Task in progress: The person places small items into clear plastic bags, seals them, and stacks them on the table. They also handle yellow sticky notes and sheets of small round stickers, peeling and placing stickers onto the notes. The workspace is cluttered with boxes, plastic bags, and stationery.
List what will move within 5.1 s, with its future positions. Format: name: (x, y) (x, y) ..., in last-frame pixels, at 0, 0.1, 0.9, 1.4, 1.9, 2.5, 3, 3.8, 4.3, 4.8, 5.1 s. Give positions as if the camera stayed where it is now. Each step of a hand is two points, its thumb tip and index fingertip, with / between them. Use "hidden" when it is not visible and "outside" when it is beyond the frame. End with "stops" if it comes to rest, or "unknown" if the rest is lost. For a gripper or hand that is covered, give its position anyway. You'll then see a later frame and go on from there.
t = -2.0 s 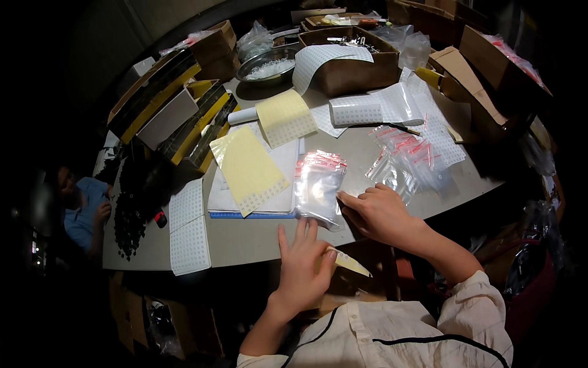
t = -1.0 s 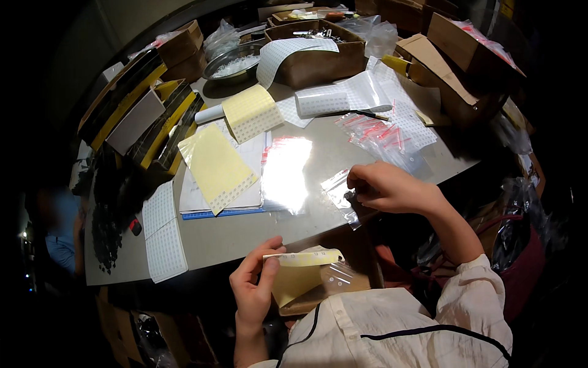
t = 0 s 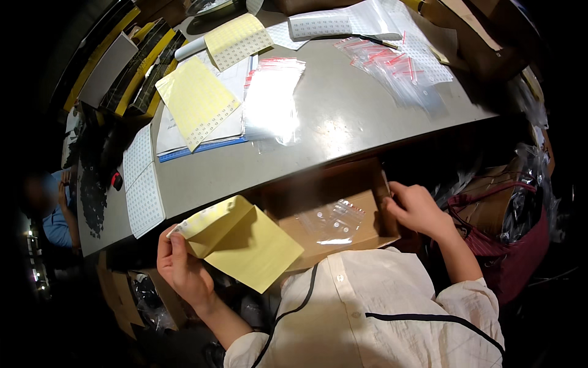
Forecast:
long folded yellow sticker sheet: (243, 241) (254, 243) (354, 205) (354, 186) (360, 186) (356, 192) (332, 196) (308, 206) (304, 206) (312, 207) (314, 205)
shallow open cardboard box: (329, 213) (344, 206) (400, 197) stops
clear zip bag with red strip: hidden hidden hidden hidden hidden hidden (419, 87) (354, 117) (360, 128) stops
left hand: (173, 237)/(181, 227) (189, 236)/(194, 226) (335, 187)/(347, 174) (331, 178)/(346, 167) (331, 195)/(350, 177) (331, 197)/(348, 180) (299, 167)/(301, 159) (264, 186)/(265, 177) (262, 186)/(263, 177) (271, 188)/(273, 178) (272, 186)/(273, 177)
right hand: (386, 201)/(393, 197) (399, 190)/(401, 187) (389, 180)/(393, 169) (385, 170)/(392, 160) (387, 189)/(381, 174) (390, 180)/(390, 169) (414, 145)/(418, 136) (381, 122)/(382, 120) (369, 106)/(381, 95) (391, 154)/(388, 144) (380, 128)/(380, 117)

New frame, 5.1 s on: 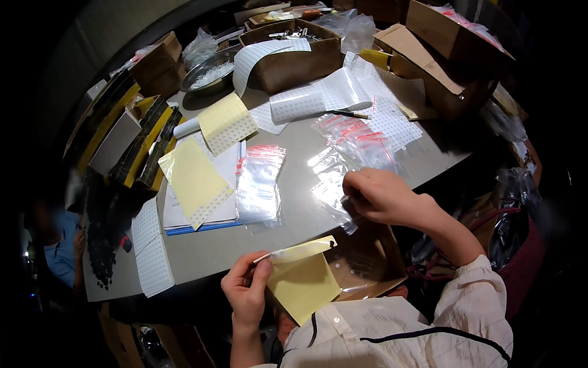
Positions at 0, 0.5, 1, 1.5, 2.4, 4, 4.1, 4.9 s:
long folded yellow sticker sheet: (301, 275) (287, 278) (319, 272) (327, 276) (317, 274) (318, 282) (318, 282) (323, 278)
clear zip bag with red strip: (333, 172) (332, 173) (321, 203) stops
left hand: (265, 262)/(266, 254) (242, 265)/(241, 257) (291, 260)/(292, 252) (313, 250)/(310, 254) (289, 247)/(289, 253) (298, 258)/(300, 254) (300, 257)/(301, 255) (312, 243)/(313, 250)
right hand: (355, 201)/(354, 191) (372, 205)/(352, 184) (350, 243)/(347, 229) (343, 255)/(340, 243) (386, 167)/(388, 162) (352, 228)/(354, 212) (350, 232)/(351, 217) (334, 258)/(331, 249)

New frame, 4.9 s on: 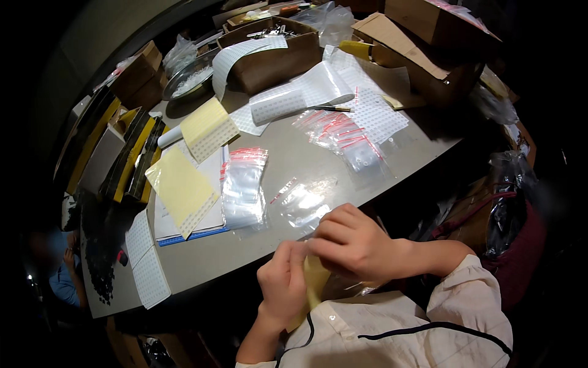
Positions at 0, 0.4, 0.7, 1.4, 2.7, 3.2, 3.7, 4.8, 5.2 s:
long folded yellow sticker sheet: (314, 279) (319, 268) (323, 270) (313, 277) (310, 276) (315, 272) (312, 287) (299, 293) (297, 300)
clear zip bag with red strip: (302, 203) (302, 203) (302, 203) (302, 203) (302, 203) (303, 213) (326, 245) hidden hidden
clear zip bag with red strip: (365, 161) (365, 161) (346, 173) (336, 183) (321, 206) (321, 206) (321, 206) hidden hidden
left hand: (301, 244)/(302, 250) (302, 241)/(304, 248) (308, 244)/(307, 252) (303, 250)/(304, 247) (297, 250)/(299, 249) (306, 248)/(304, 248) (307, 273)/(304, 272) (263, 312)/(259, 307) (275, 334)/(271, 320)
right hand: (324, 257)/(319, 249) (365, 191)/(362, 182) (363, 217)/(356, 207) (348, 185)/(355, 171) (340, 246)/(338, 238) (372, 172)/(379, 159) (369, 216)/(365, 192) (330, 263)/(325, 259) (313, 272)/(302, 270)

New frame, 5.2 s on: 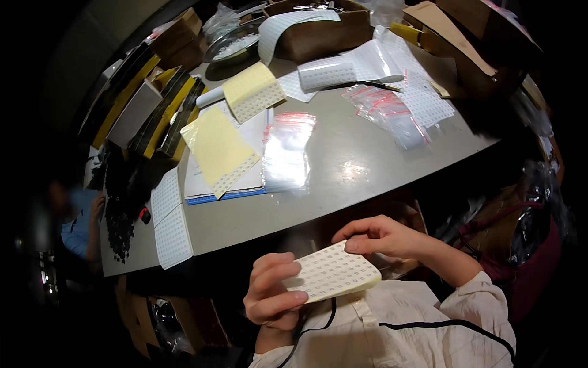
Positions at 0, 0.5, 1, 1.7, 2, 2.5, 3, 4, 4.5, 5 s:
long folded yellow sticker sheet: (333, 272) (319, 252) (303, 166) (301, 152) stops
short yellow sticker sheet: (219, 150) (219, 150) (220, 146) (140, 242) (345, 312) (367, 260) (379, 252) (382, 258) (382, 260) (377, 258)
left hand: (306, 305)/(302, 291) (273, 288)/(277, 269) (222, 197)/(211, 178) (112, 294)/(102, 279) (220, 338)/(208, 319) (325, 234)/(322, 214) (337, 213)/(348, 191) (364, 216)/(362, 224) (373, 215)/(370, 217) (363, 207)/(361, 216)
right hand: (348, 247)/(336, 244) (351, 214)/(336, 205) (331, 158)/(321, 123) (360, 171)/(354, 117) (367, 294)/(360, 186) (388, 220)/(375, 200) (416, 215)/(398, 205) (395, 219)/(390, 205) (388, 218)/(390, 205) (387, 221)/(381, 205)

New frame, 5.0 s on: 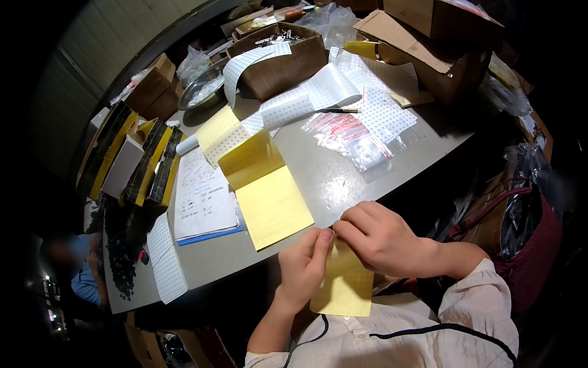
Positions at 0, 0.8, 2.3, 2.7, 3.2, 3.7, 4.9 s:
short yellow sticker sheet: (345, 280) (346, 278) (287, 282) (287, 282) (297, 284) (295, 285) (328, 286)
clear zip bag with red strip: hidden (370, 158) (335, 191) (328, 222) stops
left hand: (327, 233)/(329, 241) (331, 233)/(333, 238) (223, 256)/(237, 260) (222, 259)/(236, 262) (238, 257)/(251, 261) (244, 262)/(253, 264) (313, 252)/(312, 259)
right hand: (353, 242)/(343, 229) (358, 241)/(350, 232) (356, 192)/(362, 182) (358, 194)/(368, 180) (368, 187)/(366, 175) (365, 181)/(372, 164) (343, 251)/(338, 243)

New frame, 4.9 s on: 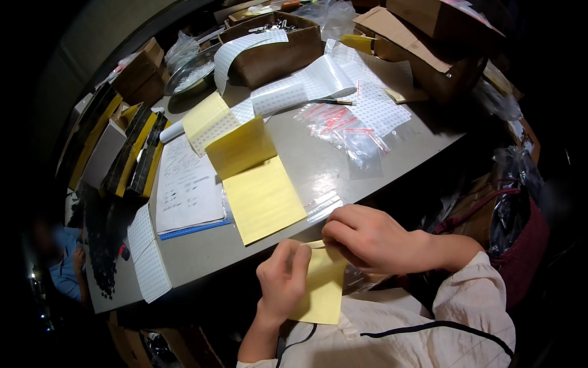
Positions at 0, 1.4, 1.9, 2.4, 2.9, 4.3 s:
short yellow sticker sheet: (322, 282) (314, 284) (302, 286) (302, 286) (309, 287) (334, 288)
clear zip bag with red strip: (363, 154) (354, 179) (351, 194) hidden hidden hidden
clear zip bag with red strip: hidden hidden (359, 157) (339, 158) (351, 166) hidden
left hand: (305, 247)/(304, 254) (284, 248)/(286, 253) (257, 255)/(261, 261) (258, 256)/(262, 260) (272, 256)/(275, 256) (325, 249)/(321, 246)
right hand: (337, 245)/(333, 238) (367, 176)/(379, 158) (366, 207)/(370, 190) (354, 161)/(354, 149) (350, 203)/(363, 177) (349, 246)/(347, 235)

